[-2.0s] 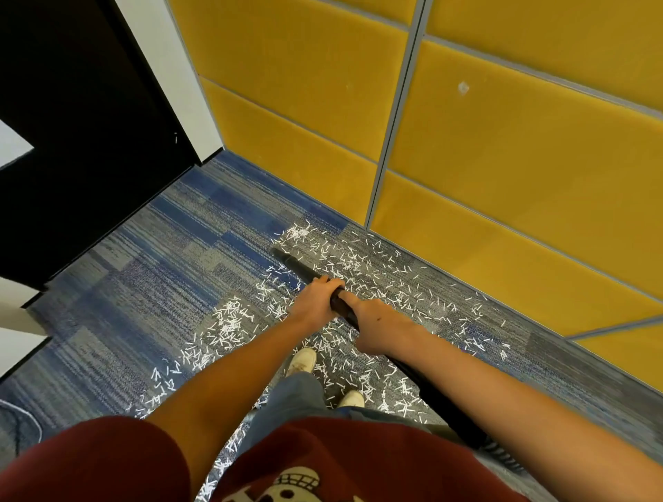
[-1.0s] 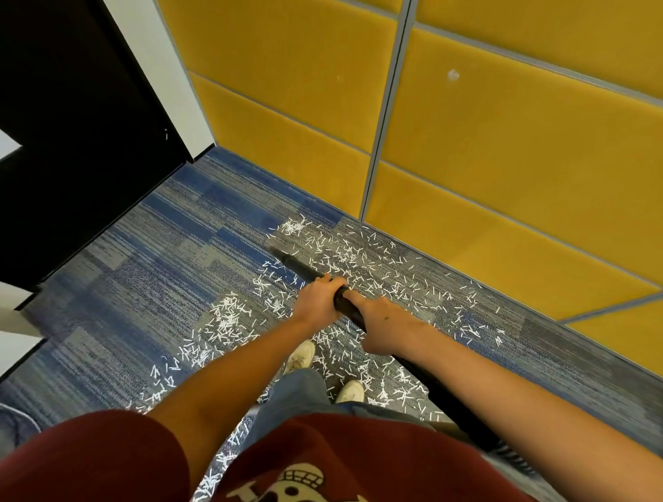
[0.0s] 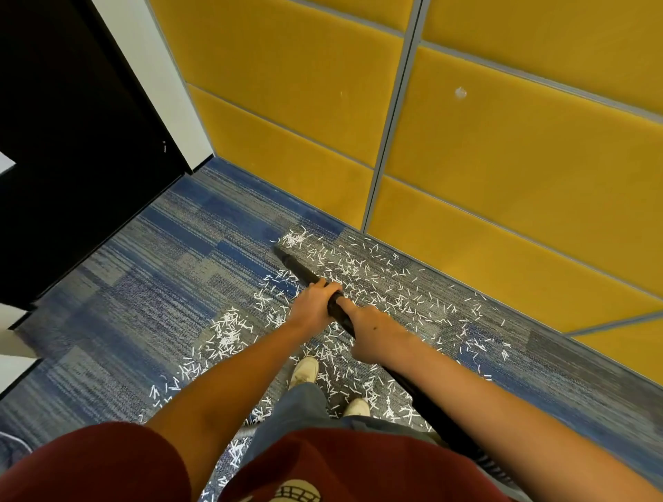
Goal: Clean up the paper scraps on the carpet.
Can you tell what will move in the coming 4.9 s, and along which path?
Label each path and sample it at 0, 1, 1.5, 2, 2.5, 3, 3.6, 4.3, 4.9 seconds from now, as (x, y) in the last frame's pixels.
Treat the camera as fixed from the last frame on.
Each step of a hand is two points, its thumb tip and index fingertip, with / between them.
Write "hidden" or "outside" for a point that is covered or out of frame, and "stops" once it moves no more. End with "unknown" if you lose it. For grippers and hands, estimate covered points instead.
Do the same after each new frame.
black vacuum wand with grey hose: (348, 323) (339, 298) (346, 291) (345, 288) (355, 292) (333, 300) (377, 317) (354, 327) (372, 314)
left hand: (335, 307)/(339, 294) (328, 285)/(334, 270) (335, 278)/(340, 267) (334, 277)/(340, 265) (343, 279)/(353, 268) (322, 285)/(328, 273) (367, 305)/(374, 292) (339, 310)/(347, 297) (362, 301)/(370, 289)
right hand: (358, 343)/(335, 300) (340, 315)/(326, 274) (353, 304)/(335, 266) (349, 303)/(334, 262) (360, 308)/(345, 264) (337, 317)/(322, 276) (385, 340)/(370, 293) (365, 351)/(343, 306) (383, 335)/(365, 292)

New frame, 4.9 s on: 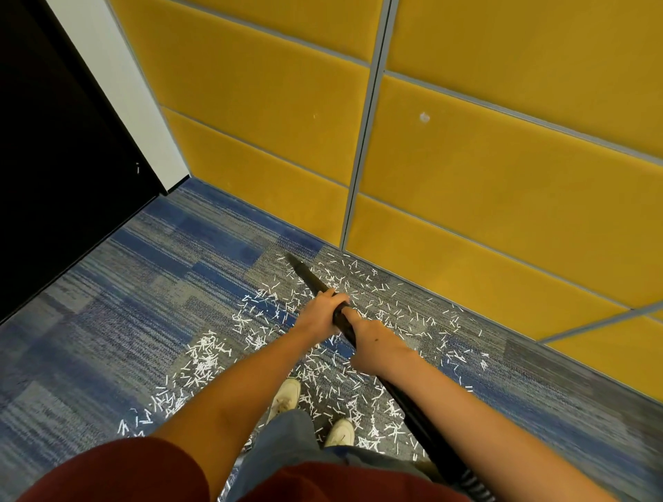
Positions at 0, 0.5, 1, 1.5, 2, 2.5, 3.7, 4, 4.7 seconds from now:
black vacuum wand with grey hose: (348, 331) (341, 326) (333, 333) (337, 374) (322, 399) (309, 438) (431, 351) (411, 342) (388, 324)
left hand: (338, 318)/(346, 306) (328, 313)/(336, 299) (323, 319)/(330, 308) (328, 364)/(335, 349) (314, 380)/(319, 361) (304, 418)/(308, 396) (415, 340)/(418, 328) (398, 332)/(402, 322) (378, 317)/(382, 307)
right hand: (358, 352)/(340, 309) (351, 345)/(332, 299) (343, 356)/(326, 312) (344, 402)/(331, 356) (324, 426)/(315, 375) (315, 467)/(293, 411) (451, 370)/(422, 328) (426, 361)/(406, 325) (400, 335)/(386, 303)

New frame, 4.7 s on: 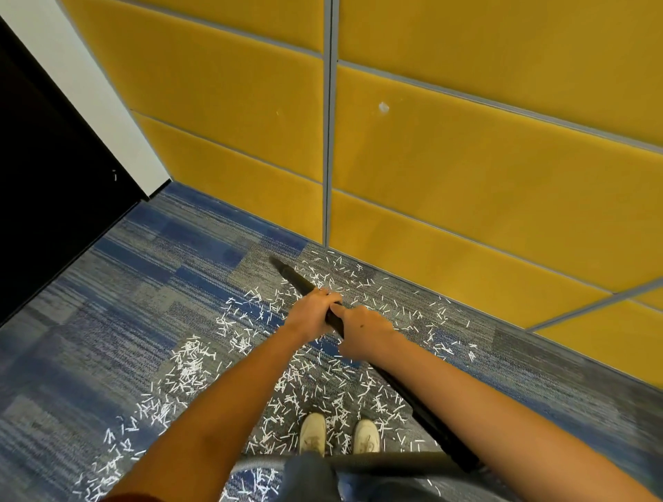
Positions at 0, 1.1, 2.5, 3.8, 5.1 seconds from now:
black vacuum wand with grey hose: (338, 326) (400, 338) (363, 374) (384, 386) (415, 383)
left hand: (331, 318)/(336, 308) (390, 330)/(397, 323) (358, 363)/(362, 350) (378, 374)/(379, 357) (405, 370)/(411, 354)
right hand: (343, 339)/(331, 305) (409, 354)/(398, 316) (371, 398)/(359, 348) (395, 411)/(378, 363) (428, 409)/(415, 361)

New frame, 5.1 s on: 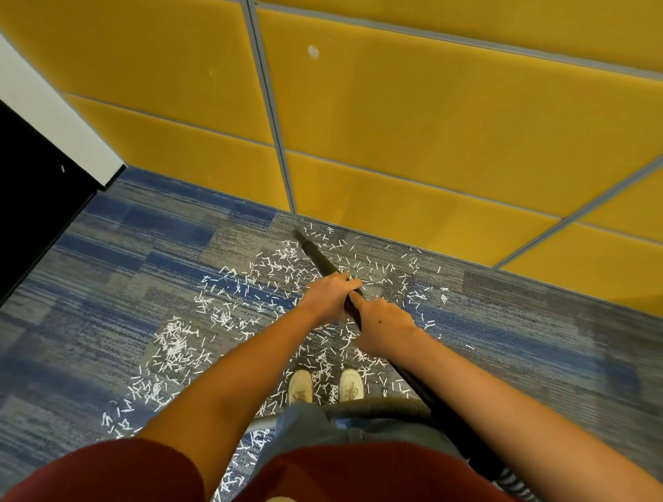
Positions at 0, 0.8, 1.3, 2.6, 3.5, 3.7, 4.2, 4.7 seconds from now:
black vacuum wand with grey hose: (356, 315) (399, 320) (388, 330) (328, 292) (281, 305) (285, 311) (281, 311) (264, 309)
left hand: (351, 306)/(356, 291) (396, 310)/(398, 298) (387, 324)/(387, 305) (326, 292)/(322, 285) (280, 301)/(282, 291) (286, 310)/(285, 303) (282, 307)/(277, 300) (266, 306)/(262, 301)
right hand: (362, 332)/(351, 293) (405, 335)/(401, 291) (396, 347)/(384, 302) (333, 308)/(313, 277) (283, 318)/(273, 291) (288, 330)/(279, 301) (281, 332)/(263, 293) (271, 328)/(250, 297)

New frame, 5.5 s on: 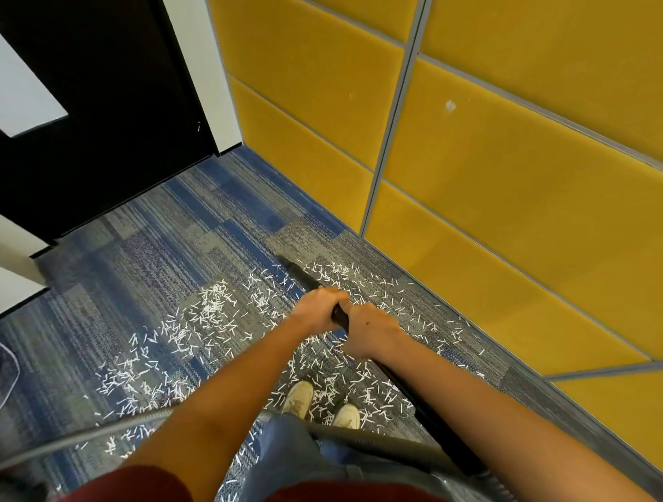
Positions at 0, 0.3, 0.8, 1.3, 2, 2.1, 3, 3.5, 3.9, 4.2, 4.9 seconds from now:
black vacuum wand with grey hose: (344, 321) (332, 320) (350, 324) (371, 342) (301, 356) (289, 362) (280, 403) (281, 408) (311, 401) (322, 415) (310, 459)
left hand: (339, 316)/(343, 307) (328, 320)/(331, 313) (343, 321)/(347, 311) (365, 336)/(366, 328) (298, 349)/(301, 339) (287, 357)/(292, 345) (280, 392)/(290, 374) (280, 398)/(286, 387) (306, 392)/(319, 382) (317, 405)/(327, 397) (273, 398)/(285, 395)
right hand: (349, 342)/(343, 311) (340, 341)/(328, 307) (354, 345)/(346, 308) (380, 365)/(364, 326) (302, 382)/(292, 339) (290, 390)/(282, 346) (267, 443)/(268, 385) (275, 449)/(270, 392) (302, 439)/(306, 395) (317, 459)/(317, 411) (264, 455)/(278, 413)

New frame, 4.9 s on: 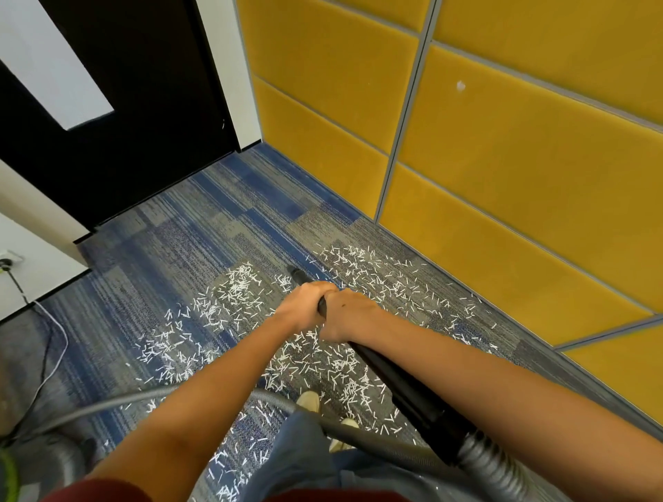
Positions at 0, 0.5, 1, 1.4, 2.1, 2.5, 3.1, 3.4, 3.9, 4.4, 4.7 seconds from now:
black vacuum wand with grey hose: (357, 347) (361, 325) (365, 325) (345, 361) (344, 373) (340, 387) (344, 389) (351, 382) (387, 356) (418, 306) (402, 318)
left hand: (321, 311)/(332, 307) (339, 286)/(351, 284) (332, 307)/(329, 290) (347, 438)/(348, 422) outside (278, 475)/(292, 455) (223, 370)/(244, 336) (247, 341)/(248, 316) (282, 353)/(294, 344) (262, 351)/(287, 339) (259, 367)/(275, 361)
right hand: (326, 328)/(333, 306) (336, 297)/(342, 272) (338, 300)/(346, 285) (318, 336)/(325, 313) (319, 350)/(326, 323) (318, 365)/(325, 331) (323, 371)/(332, 336) (330, 359)/(334, 328) (364, 345)/(361, 305) (388, 289)/(390, 272) (375, 303)/(379, 288)

